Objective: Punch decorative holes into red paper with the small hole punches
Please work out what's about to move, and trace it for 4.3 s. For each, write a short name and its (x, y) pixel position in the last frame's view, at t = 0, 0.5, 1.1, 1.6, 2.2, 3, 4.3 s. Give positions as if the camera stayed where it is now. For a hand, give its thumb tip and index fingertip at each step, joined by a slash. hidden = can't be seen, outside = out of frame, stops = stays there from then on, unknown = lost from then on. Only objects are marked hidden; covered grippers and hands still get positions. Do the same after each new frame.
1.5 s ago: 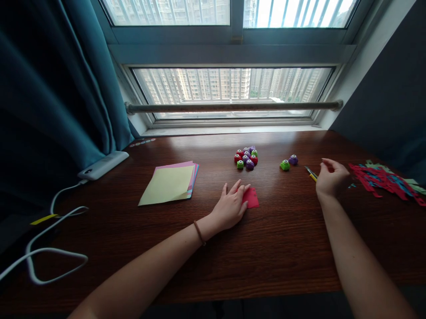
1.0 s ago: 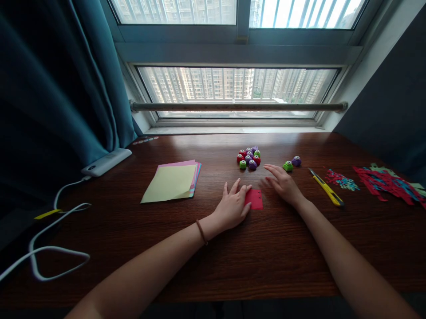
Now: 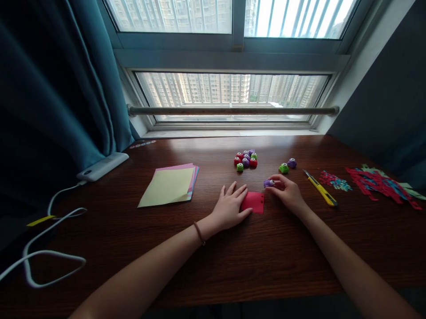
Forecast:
purple hole punch: (269, 184) (266, 191) (264, 192) (263, 198) (260, 200) (260, 203) (259, 204)
left hand: (252, 211)/(251, 191) (252, 207)/(247, 191) (252, 206)/(246, 191) (252, 208)/(245, 190) (252, 208)/(248, 194) (259, 216)/(262, 193) (258, 211)/(258, 200)
right hand: (266, 187)/(268, 180) (268, 197)/(266, 187) (266, 200)/(263, 188) (264, 203)/(262, 197) (265, 205)/(260, 195) (267, 192)/(263, 187) (253, 174)/(256, 176)

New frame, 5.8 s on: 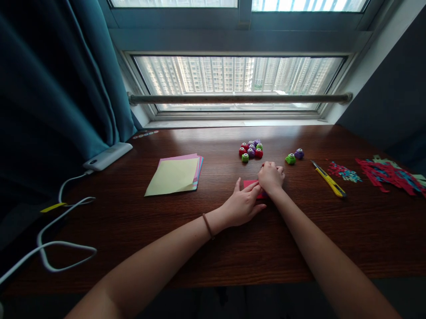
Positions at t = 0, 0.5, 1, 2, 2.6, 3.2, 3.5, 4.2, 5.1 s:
purple hole punch: hidden (267, 192) (268, 188) (287, 163) (257, 183) (245, 178) (239, 177) stops
yellow utility knife: (329, 181) (329, 181) (329, 181) (329, 181) (329, 181) (315, 170) (274, 178) (262, 184) (284, 171)
left hand: (266, 206)/(267, 188) (263, 202)/(271, 184) (252, 194)/(259, 181) (258, 199)/(258, 181) (259, 190)/(256, 183) (252, 183)/(245, 178) (248, 180)/(238, 177) (248, 181)/(236, 177) (249, 181)/(241, 175)
right hand: (263, 168)/(263, 167) (271, 176)/(268, 172) (271, 192)/(267, 186) (292, 161)/(285, 162) (273, 175)/(273, 178) (312, 174)/(320, 167) (273, 182)/(267, 178) (263, 191)/(254, 180) (281, 173)/(278, 164)

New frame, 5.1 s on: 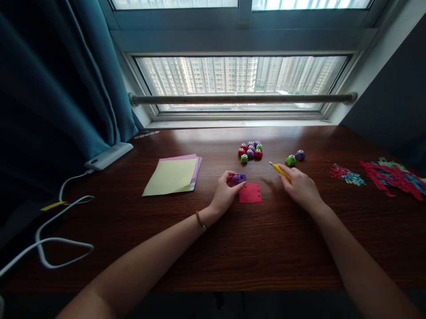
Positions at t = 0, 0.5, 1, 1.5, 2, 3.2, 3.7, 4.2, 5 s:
purple hole punch: (239, 178) (250, 184) (254, 191) (307, 166) (302, 164) stops
yellow utility knife: (284, 174) (290, 171) (296, 174) stops
left hand: (246, 183)/(239, 177) (253, 190)/(250, 176) (252, 194)/(258, 183) (248, 194)/(245, 187) (254, 198)/(242, 190) (256, 197)/(243, 190) (255, 200)/(243, 191) unknown
right hand: (281, 176)/(277, 166) (290, 173)/(292, 171) (257, 192)/(250, 183) (303, 167)/(309, 164) (254, 187)/(254, 187) (254, 189)/(254, 190) (297, 159)/(298, 159) (338, 164)/(335, 161) (254, 169)/(252, 166)

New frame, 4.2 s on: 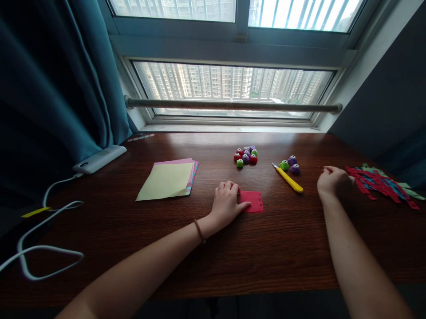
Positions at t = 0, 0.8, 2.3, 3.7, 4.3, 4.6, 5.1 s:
red paper sheet: (250, 200) (248, 196) (249, 192) stops
green hole punch: (240, 163) (240, 163) (265, 191) (261, 195) stops
right hand: (327, 169)/(324, 167) (250, 174)/(247, 171) (265, 196)/(266, 190) (264, 198)/(262, 191) (264, 199)/(261, 193) (265, 200)/(261, 186) (266, 188)/(262, 180)

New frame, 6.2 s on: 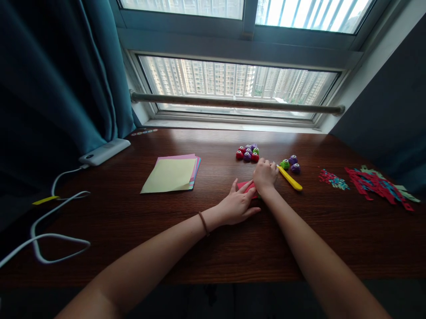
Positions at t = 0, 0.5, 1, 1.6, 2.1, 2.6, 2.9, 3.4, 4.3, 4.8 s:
left hand: (261, 211)/(262, 188) (261, 210)/(262, 189) (260, 208)/(260, 192) (261, 205)/(261, 193) (260, 206)/(258, 197) (259, 206)/(259, 195) (259, 207)/(260, 194) (258, 205)/(257, 198) (259, 205)/(260, 194) (259, 207)/(261, 193)
right hand: (262, 166)/(261, 165) (261, 167)/(261, 165) (260, 168)/(260, 165) (260, 152)/(255, 151) (260, 153)/(256, 168) (254, 154)/(253, 169) (255, 154)/(253, 169) (254, 154)/(253, 170) (256, 153)/(254, 168) (258, 154)/(254, 168)

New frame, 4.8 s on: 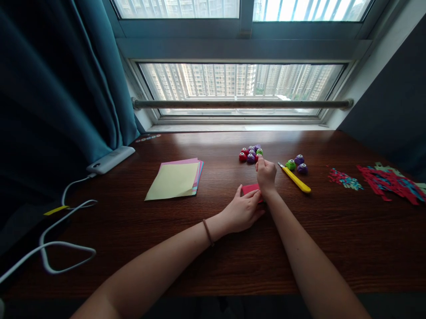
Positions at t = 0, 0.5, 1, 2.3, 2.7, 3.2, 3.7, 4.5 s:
green hole punch: hidden hidden hidden (268, 198) (266, 196) (291, 165) (299, 168) (300, 168)
left hand: (264, 212)/(267, 197) (264, 214)/(267, 196) (264, 215)/(267, 196) (264, 211)/(271, 192) (263, 210)/(267, 186) (255, 203)/(260, 189) (256, 203)/(257, 192) (258, 202)/(259, 197)
right hand: (261, 156)/(258, 170) (262, 155)/(258, 170) (262, 155)/(257, 169) (271, 176)/(270, 177) (268, 199)/(262, 191) (292, 170)/(295, 164) (301, 171)/(304, 166) (269, 177)/(270, 178)

